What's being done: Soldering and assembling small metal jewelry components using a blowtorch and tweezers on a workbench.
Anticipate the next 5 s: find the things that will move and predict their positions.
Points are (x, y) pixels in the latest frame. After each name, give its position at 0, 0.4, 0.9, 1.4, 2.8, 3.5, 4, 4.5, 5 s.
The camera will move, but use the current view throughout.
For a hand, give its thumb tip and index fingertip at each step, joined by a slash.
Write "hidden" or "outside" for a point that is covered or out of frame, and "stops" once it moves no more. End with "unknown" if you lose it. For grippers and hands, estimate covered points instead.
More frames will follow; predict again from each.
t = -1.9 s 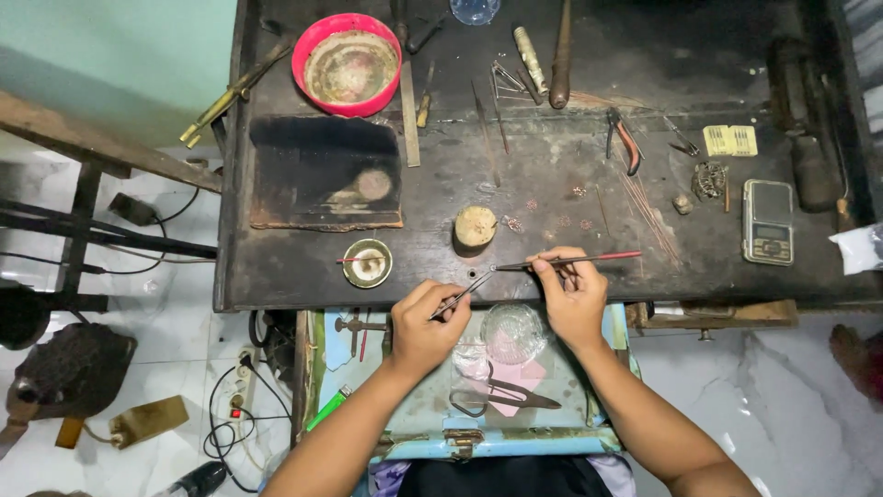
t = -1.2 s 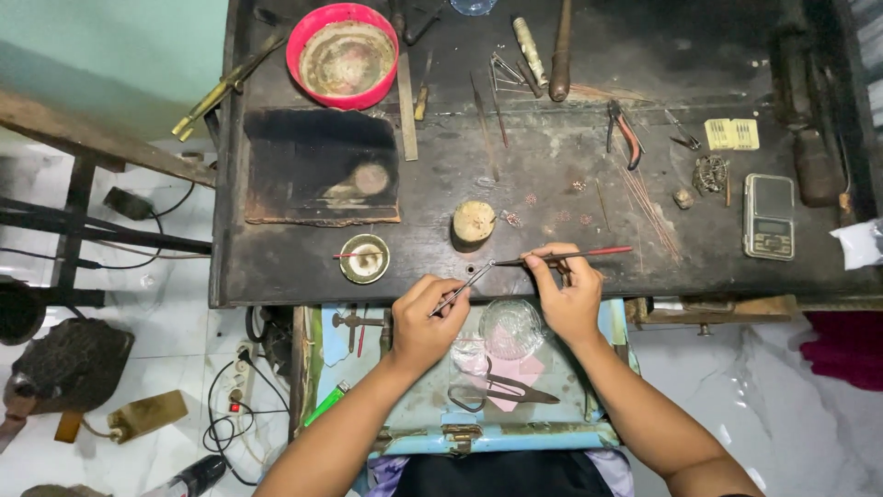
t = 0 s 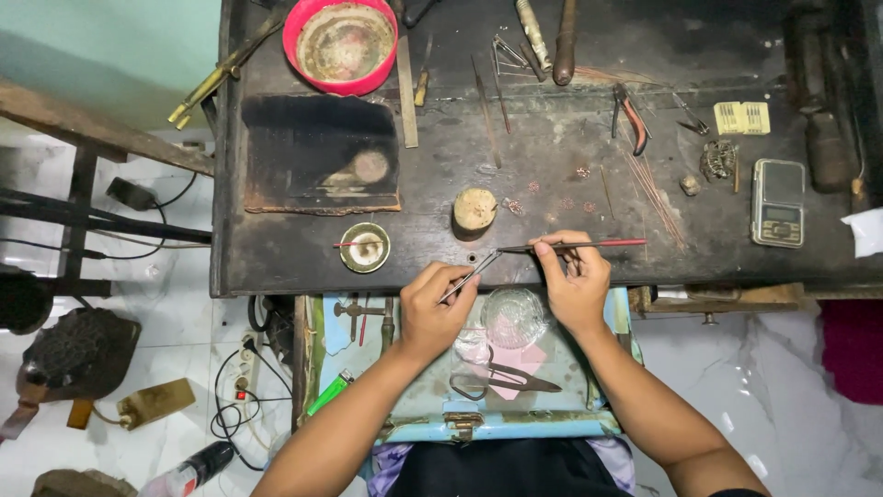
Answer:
red-handled needle file: (571, 246) (585, 245) (585, 246) (588, 250) (581, 248) (585, 249) stops
right hand: (540, 241)/(544, 240) (552, 239)/(556, 237) (553, 241)/(554, 239) (556, 245)/(559, 242) (550, 245)/(555, 243) (555, 244)/(560, 241) stops

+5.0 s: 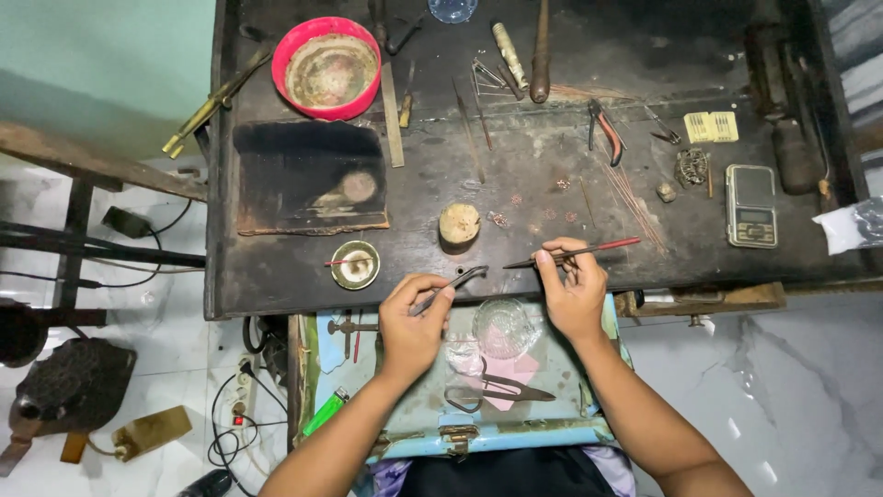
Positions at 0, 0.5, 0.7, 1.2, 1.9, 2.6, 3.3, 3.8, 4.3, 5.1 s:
red-handled needle file: (571, 254) (567, 255) (568, 254) (574, 256) (582, 252) (606, 241) (570, 251) (545, 245) (546, 238) (546, 238)
tiny metal jewelry component: (484, 271) (471, 260) (468, 254) (491, 270) (483, 261) (480, 260) stops
small wire filigree piece: (534, 228) (534, 228) (534, 228) (534, 228) (534, 228) (534, 228) (534, 228) (534, 228) (532, 221) (527, 209)
right hand: (542, 251)/(546, 245) (541, 254)/(545, 247) (543, 256)/(547, 248) (547, 257)/(553, 247) (558, 256)/(587, 220) (595, 251)/(620, 207) (562, 270)/(571, 223) (539, 259)/(549, 218) (532, 235)/(534, 197) (531, 215)/(533, 201)

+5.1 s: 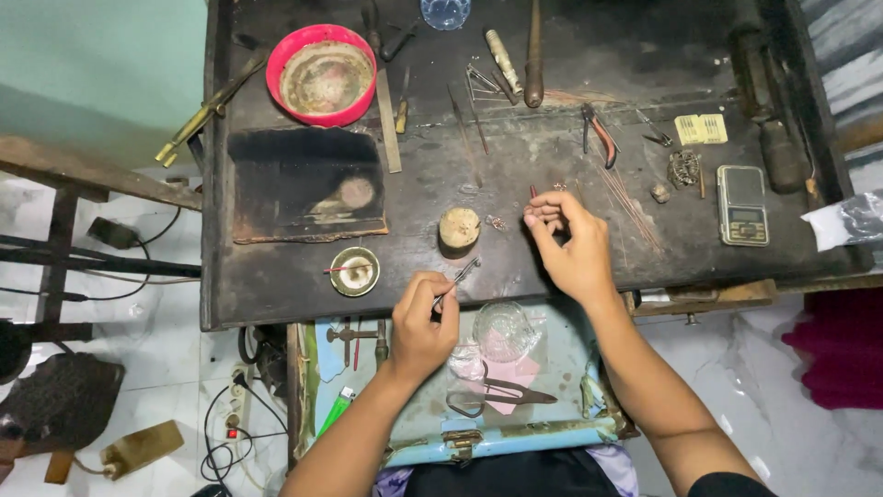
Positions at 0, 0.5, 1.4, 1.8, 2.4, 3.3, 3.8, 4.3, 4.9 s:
metal tweezers: (454, 282) (459, 287) (470, 300) stops
tiny metal jewelry component: (477, 262) (480, 268) (491, 286) stops
small wire filigree piece: (527, 211) (511, 260) (495, 291) stops
left hand: (447, 287)/(451, 289) (453, 297)/(458, 300) (462, 303)/(466, 306) stops
right hand: (531, 217)/(533, 203) (515, 266)/(516, 246) (496, 309)/(502, 282) (494, 306)/(497, 286) stops

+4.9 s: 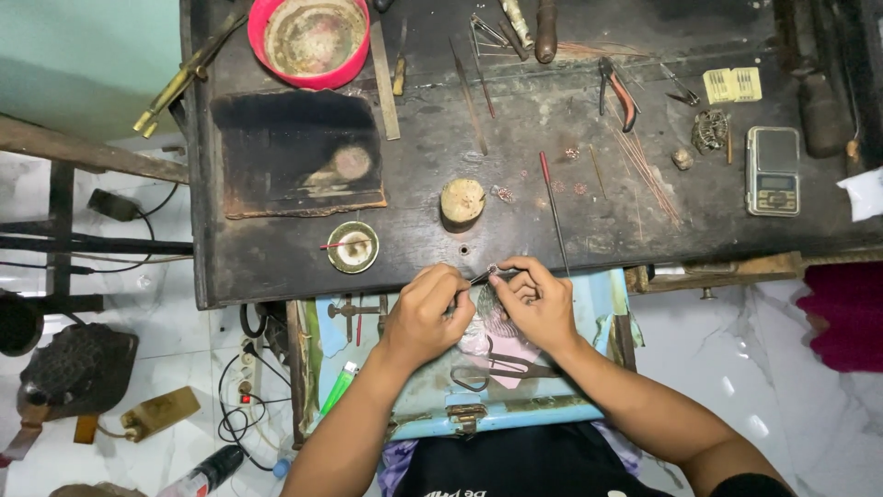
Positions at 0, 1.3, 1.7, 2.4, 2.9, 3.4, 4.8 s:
metal tweezers: (469, 283) (472, 284) (471, 285) (442, 250) (548, 270) (583, 291) (499, 256)
tiny metal jewelry component: (491, 269) (493, 271) (492, 272) (490, 252) (487, 229) (535, 243) (556, 224)
left hand: (463, 288)/(469, 291) (469, 292)/(472, 296) (468, 292)/(473, 297) (442, 261)/(444, 246) (544, 271)/(526, 277) (582, 295)/(551, 304) (505, 265)/(511, 252)
right hand: (495, 282)/(500, 267) (497, 280)/(502, 267) (497, 280)/(501, 267) (500, 280)/(504, 264) (508, 274)/(514, 262) (515, 261)/(521, 248) (496, 284)/(500, 267)

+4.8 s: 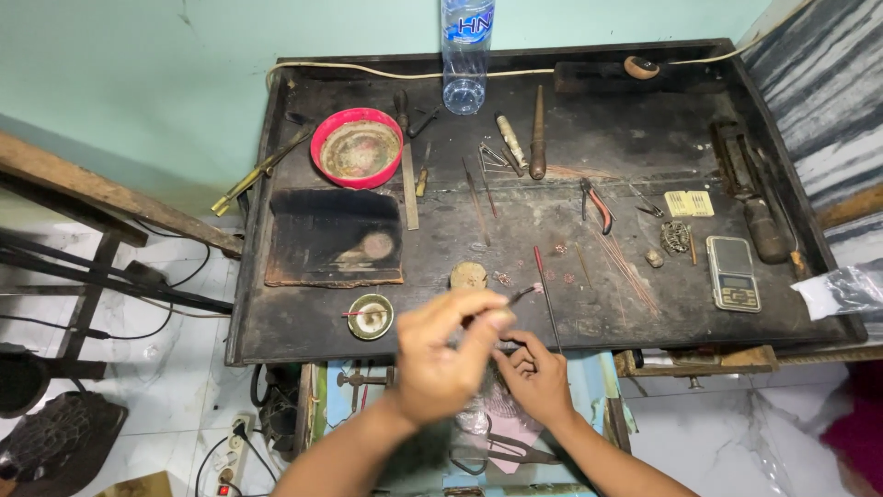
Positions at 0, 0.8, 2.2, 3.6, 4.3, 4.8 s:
metal tweezers: (497, 308) (484, 293) (470, 348) stops
tiny metal jewelry component: (538, 286) (500, 328) (495, 340) stops
left hand: (501, 315)/(506, 306) (450, 270)/(464, 298) (463, 353)/(469, 350) stops

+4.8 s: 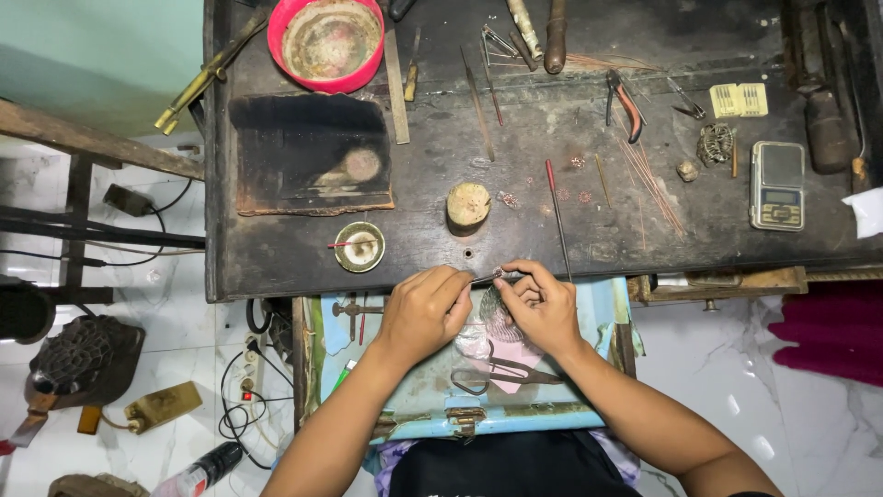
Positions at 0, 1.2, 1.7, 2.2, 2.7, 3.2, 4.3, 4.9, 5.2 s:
metal tweezers: (472, 282) (473, 282) (471, 279) (458, 275) (455, 274) (457, 273) (492, 273) (497, 274) (501, 276)
small wire filigree piece: (499, 273) (499, 272) (499, 272) (499, 272) (516, 270) (524, 266) stops
left hand: (468, 285)/(473, 284) (470, 288)/(473, 285) (467, 285)/(471, 284) (451, 278)/(458, 273) (450, 279)/(457, 272) (450, 281)/(457, 274) (486, 279)/(489, 277) (492, 280)/(495, 276) (495, 283)/(500, 278)
right hand: (499, 285)/(503, 270) (499, 285)/(504, 269) (503, 284)/(507, 266) (505, 284)/(505, 269) (522, 280)/(524, 270) (533, 278)/(530, 261) stops

